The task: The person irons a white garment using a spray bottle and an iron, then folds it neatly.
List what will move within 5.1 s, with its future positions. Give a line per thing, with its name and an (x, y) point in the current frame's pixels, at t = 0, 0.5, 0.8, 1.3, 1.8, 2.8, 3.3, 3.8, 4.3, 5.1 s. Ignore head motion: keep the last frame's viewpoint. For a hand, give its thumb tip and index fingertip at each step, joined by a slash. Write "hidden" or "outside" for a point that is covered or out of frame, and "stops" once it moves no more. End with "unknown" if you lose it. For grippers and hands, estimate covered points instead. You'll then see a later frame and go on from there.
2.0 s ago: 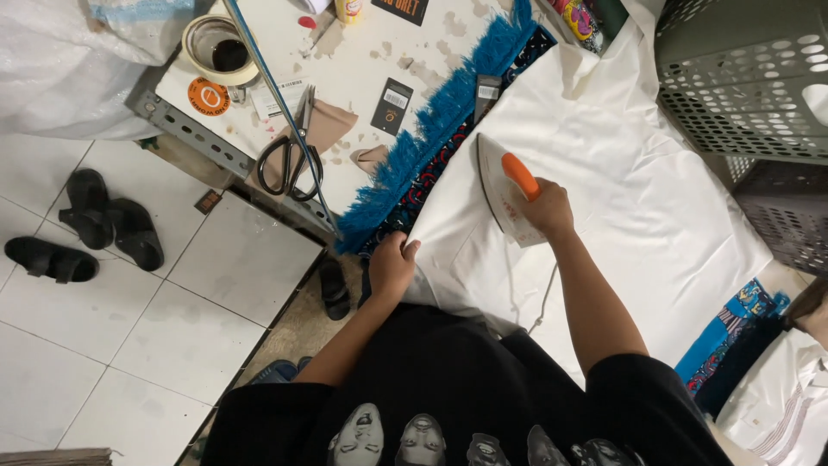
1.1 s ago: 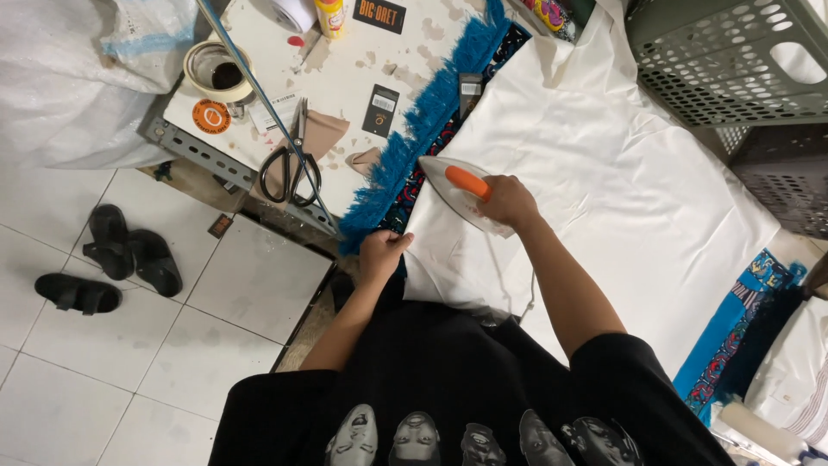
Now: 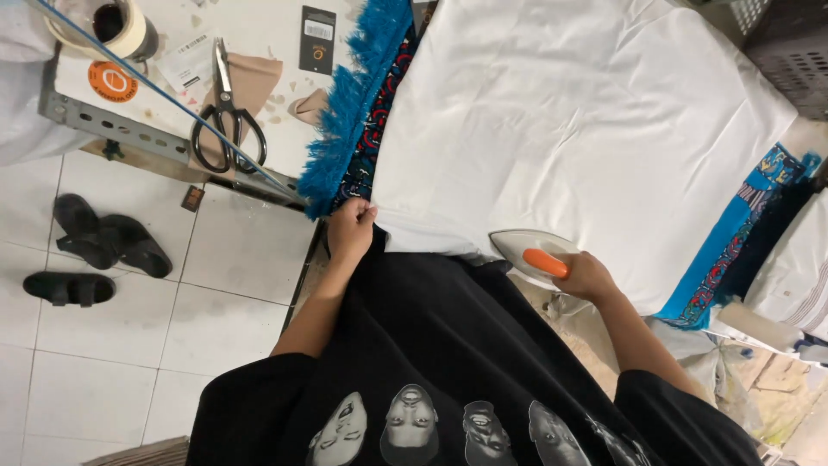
iron with orange handle: (536, 258) (568, 197) (523, 244) (558, 244) (547, 235) (621, 253) (718, 299) (783, 317) (753, 325) (749, 327)
plain white shirt: (569, 142) (573, 146) (570, 150) (572, 154) (572, 154) (572, 154) (572, 154) (586, 157) (584, 151) (569, 151)
left hand: (375, 210)/(369, 209) (370, 210)/(364, 208) (369, 208)/(363, 207) (404, 202)/(394, 179) (466, 193)/(461, 155) (467, 195)/(463, 153) (477, 193)/(470, 155) (443, 232)/(406, 227) (410, 239)/(395, 237) (416, 265)/(397, 251)
right hand: (551, 283)/(550, 272) (567, 210)/(567, 203) (530, 271)/(529, 259) (538, 257)/(538, 255) (521, 247)/(523, 244) (591, 260)/(592, 260) (694, 300)/(698, 303) (746, 318)/(748, 330) (695, 295)/(706, 331) (644, 313)/(630, 309)

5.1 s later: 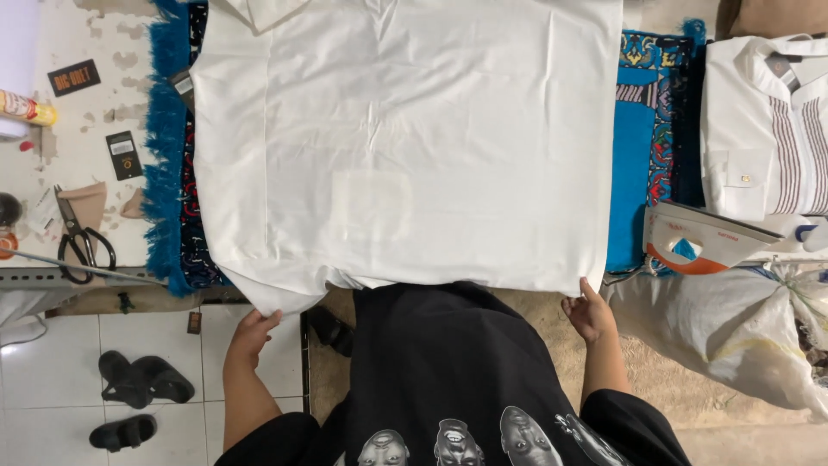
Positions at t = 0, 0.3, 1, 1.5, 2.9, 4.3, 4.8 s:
plain white shirt: (408, 149) (409, 154) (401, 120) (402, 109) (407, 80) (406, 104) (409, 107)
left hand: (283, 309)/(273, 302) (212, 293)/(210, 291) (218, 177)/(197, 166) (235, 112)/(228, 102) (193, 97)/(214, 107) (211, 180)/(208, 196) (200, 169)/(193, 173)
right hand: (580, 276)/(574, 278) (602, 278)/(604, 281) (603, 199)/(604, 195) (608, 161)/(605, 163) (541, 187)/(559, 161) (537, 197)/(553, 163) (583, 202)/(570, 172)

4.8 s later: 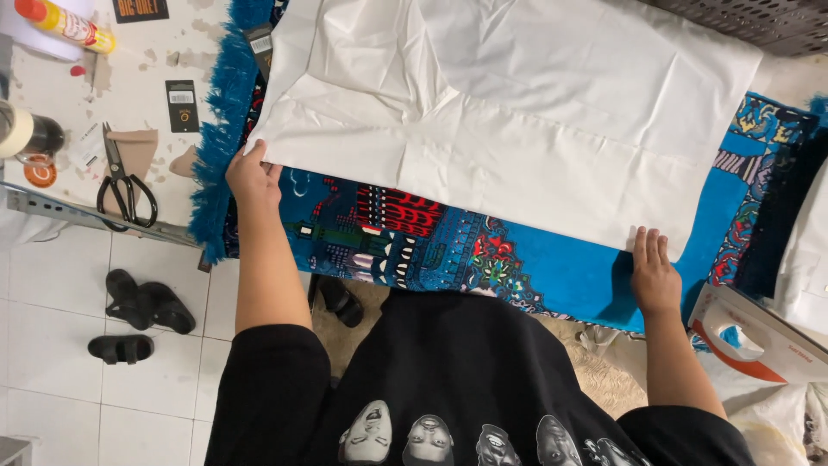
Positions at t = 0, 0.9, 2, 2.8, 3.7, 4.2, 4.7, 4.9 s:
plain white shirt: (492, 116) (493, 108) (483, 174) (454, 179) (461, 175) (471, 179) (443, 190) (451, 184)
left hand: (263, 142)/(252, 141) (261, 141)/(258, 151) (249, 228)/(235, 221) (316, 241)/(313, 228) (247, 217)/(239, 215) (251, 219)/(246, 213) (248, 217)/(236, 211) (255, 224)/(247, 221)
right hand: (646, 262)/(643, 229) (646, 253)/(646, 251) (626, 330)/(628, 321) (521, 313)/(531, 300) (502, 338)/(509, 331) (440, 411)/(410, 397) unknown

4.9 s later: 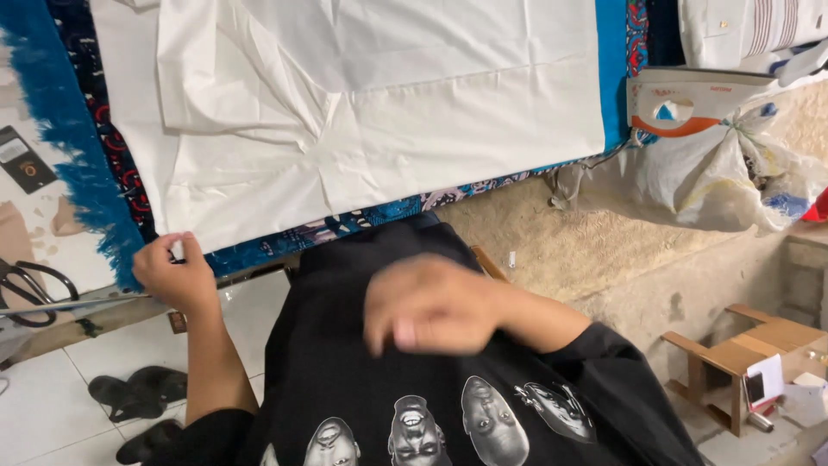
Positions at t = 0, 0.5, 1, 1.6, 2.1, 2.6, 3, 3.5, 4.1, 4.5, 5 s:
plain white shirt: (356, 97) (388, 71) (391, 79) (384, 84) (389, 75) (376, 87) (396, 69) (408, 49) outside outside (381, 39)
left hand: (183, 237)/(172, 238) (186, 235)/(176, 240) (169, 234)/(173, 235) (167, 241)/(166, 243) (189, 221)/(184, 265) (230, 235)/(223, 253) (196, 229)/(194, 229) (186, 204)/(193, 190) (1, 40)/outside outside (169, 179)/(185, 170)
right hand: (416, 316)/(398, 335) (597, 131)/(609, 127) (604, 121)/(603, 128) (600, 139)/(602, 143) (599, 132)/(601, 154) (580, 146)/(583, 154) (617, 121)/(610, 124) (615, 102)/(599, 96) outside outside (606, 101)/(591, 95)

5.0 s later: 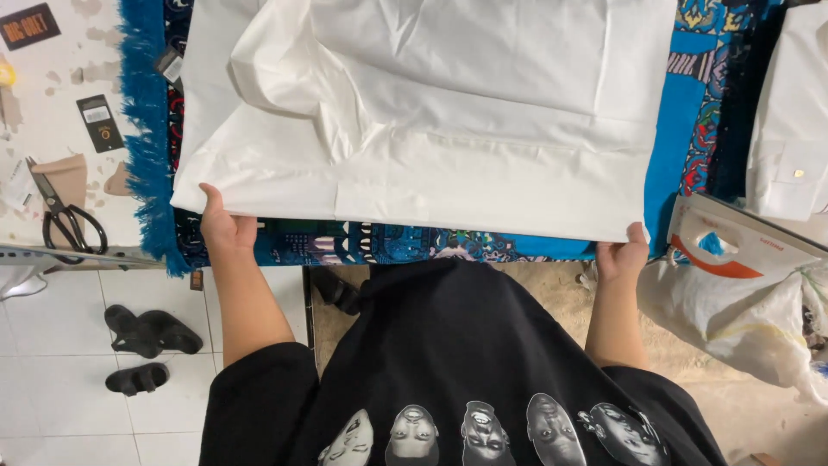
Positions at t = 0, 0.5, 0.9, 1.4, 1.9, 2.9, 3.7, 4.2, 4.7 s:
left hand: (202, 178)/(222, 171) (219, 199)/(198, 209) (433, 209)/(431, 179) (330, 201)/(323, 173) (242, 194)/(217, 171) (413, 201)/(407, 168) (412, 200)/(406, 167) (423, 181)/(416, 142) (420, 178)/(417, 141)
right hand: (642, 215)/(630, 203) (619, 225)/(648, 229) (495, 213)/(498, 182) (584, 218)/(600, 192) (590, 218)/(605, 191) (593, 214)/(611, 186) (596, 245)/(616, 223) (457, 190)/(457, 156) (582, 178)/(592, 151)

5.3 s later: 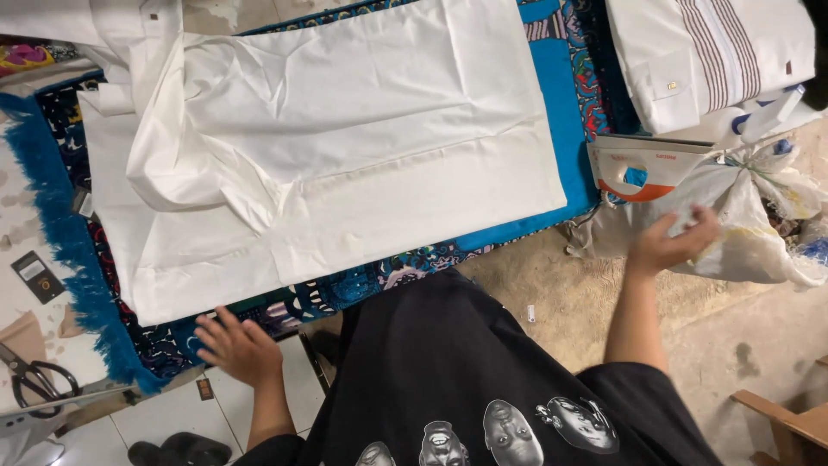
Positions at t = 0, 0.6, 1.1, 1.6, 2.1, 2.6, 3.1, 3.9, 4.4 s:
white spray bottle: (718, 129) (623, 233) (557, 306) (432, 325) (478, 314) (400, 326) (337, 342) (489, 322) (695, 219)
left hand: (244, 323)/(218, 309) (256, 364)/(242, 357) (292, 342)/(267, 320) (317, 298)/(315, 268) (296, 307)/(289, 274) (291, 308)/(273, 274) (166, 333)/(145, 313) (166, 330)/(128, 319) (292, 351)/(311, 361)
right hand: (677, 213)/(691, 206) (732, 136)/(722, 131) (542, 300)/(561, 288) (416, 322)/(426, 298) (478, 292)/(486, 283) (383, 321)/(391, 301) (324, 346)/(319, 325) (479, 302)/(497, 292) (694, 205)/(729, 200)

